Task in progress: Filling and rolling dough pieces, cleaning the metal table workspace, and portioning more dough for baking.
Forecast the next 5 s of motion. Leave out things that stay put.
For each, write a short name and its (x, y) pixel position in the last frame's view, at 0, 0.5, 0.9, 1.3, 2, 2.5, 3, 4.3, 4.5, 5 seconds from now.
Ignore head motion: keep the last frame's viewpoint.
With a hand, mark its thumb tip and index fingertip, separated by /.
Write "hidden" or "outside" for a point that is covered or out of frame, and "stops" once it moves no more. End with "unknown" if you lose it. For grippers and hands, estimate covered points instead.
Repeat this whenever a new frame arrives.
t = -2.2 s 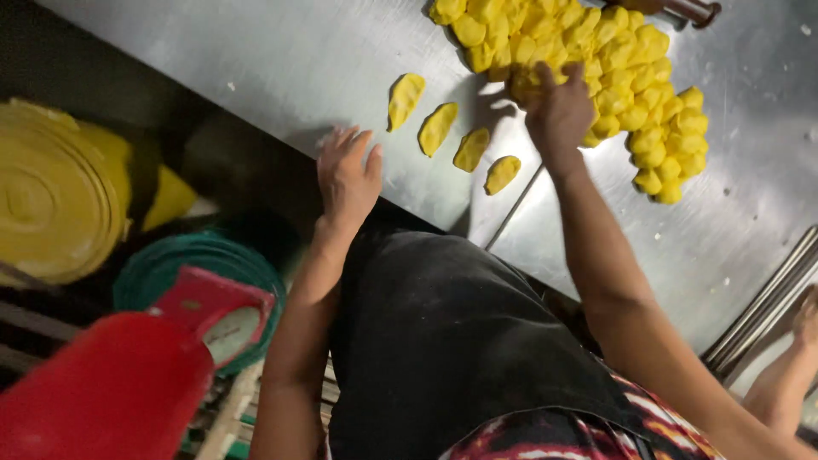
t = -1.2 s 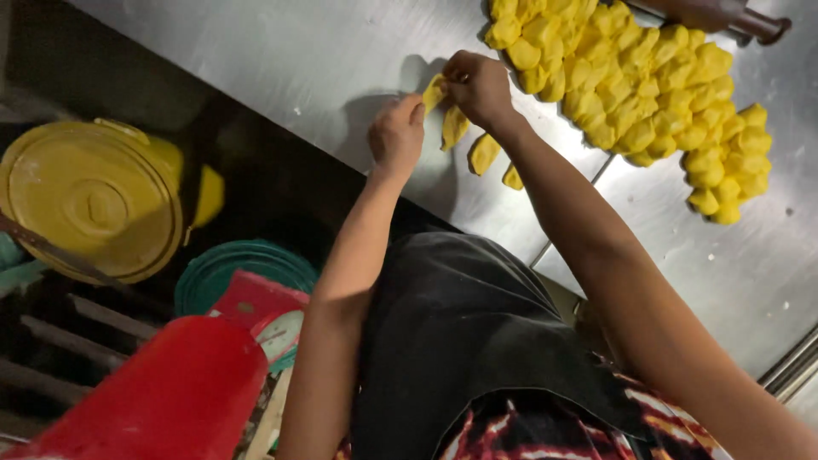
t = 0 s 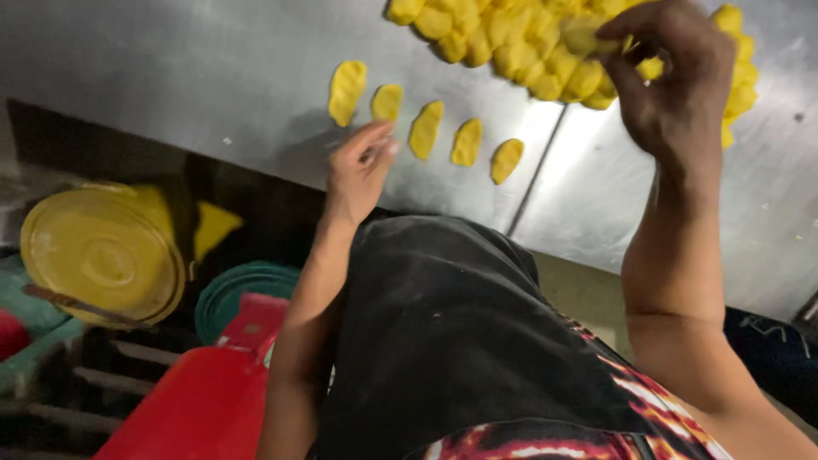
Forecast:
yellow dough piece: (588, 36) (299, 107) (290, 95) (282, 84) stops
yellow dough piece: hidden hidden hidden (390, 16) (251, 133) (205, 75) (228, 27) stops
yellow dough piece: hidden hidden hidden hidden hidden hidden hidden (294, 105) (195, 55) outside
left hand: (394, 150)/(390, 129) (304, 121)/(298, 106) (309, 133)/(287, 101) (287, 152)/(276, 136) (264, 146)/(264, 135) (228, 111)/(216, 91) (216, 121)/(209, 107) (281, 108)/(288, 92) (195, 73)/(196, 66) (186, 89)/(145, 37)
right hand: (591, 71)/(588, 58) (306, 104)/(302, 92) (310, 111)/(284, 74) (388, 54)/(372, 36) (272, 135)/(266, 122) (236, 72)/(224, 53) (303, 126)/(295, 110) (291, 116)/(297, 94) (203, 53)/(207, 39) (166, 41)/outside

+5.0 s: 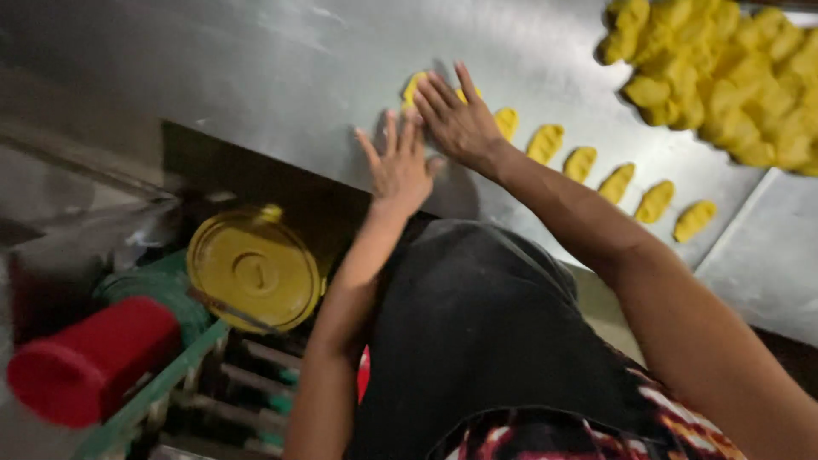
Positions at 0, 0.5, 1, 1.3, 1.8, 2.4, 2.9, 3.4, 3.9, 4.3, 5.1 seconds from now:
yellow dough piece: (415, 92) (477, 104) stops
yellow dough piece: hidden hidden outside (583, 189) (444, 128) (437, 102) (435, 90) stops
yellow dough piece: hidden hidden hidden hidden hidden hidden hidden hidden (523, 161) (366, 79) (419, 40)
left hand: (441, 171)/(416, 132) (416, 187)/(410, 175) (530, 165)/(526, 152) (561, 193)/(560, 174) (444, 142)/(441, 135) (462, 157)/(444, 119) (450, 163)/(449, 151) (495, 174)/(493, 161) (509, 171)/(506, 155) (367, 100)/(361, 88) (369, 99)/(365, 85)
right hand: (428, 133)/(414, 101) (672, 184)/(710, 163) (817, 161)/outside (604, 200)/(606, 179) (459, 125)/(454, 111) (464, 126)/(446, 93) (735, 161)/(773, 143) outside (527, 168)/(525, 152) (377, 67)/(376, 51) (538, 101)/(548, 83)

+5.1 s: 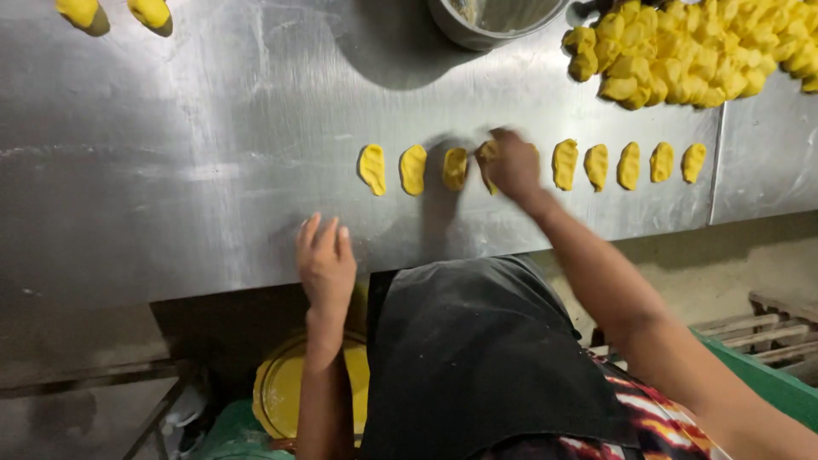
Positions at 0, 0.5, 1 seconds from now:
yellow dough piece: hidden (534, 73) (406, 224)
left hand: (343, 231)/(333, 220) (387, 229)/(379, 217) (400, 237)/(395, 226)
right hand: (490, 149)/(491, 131) (508, 109)/(514, 105) (416, 229)/(407, 216)

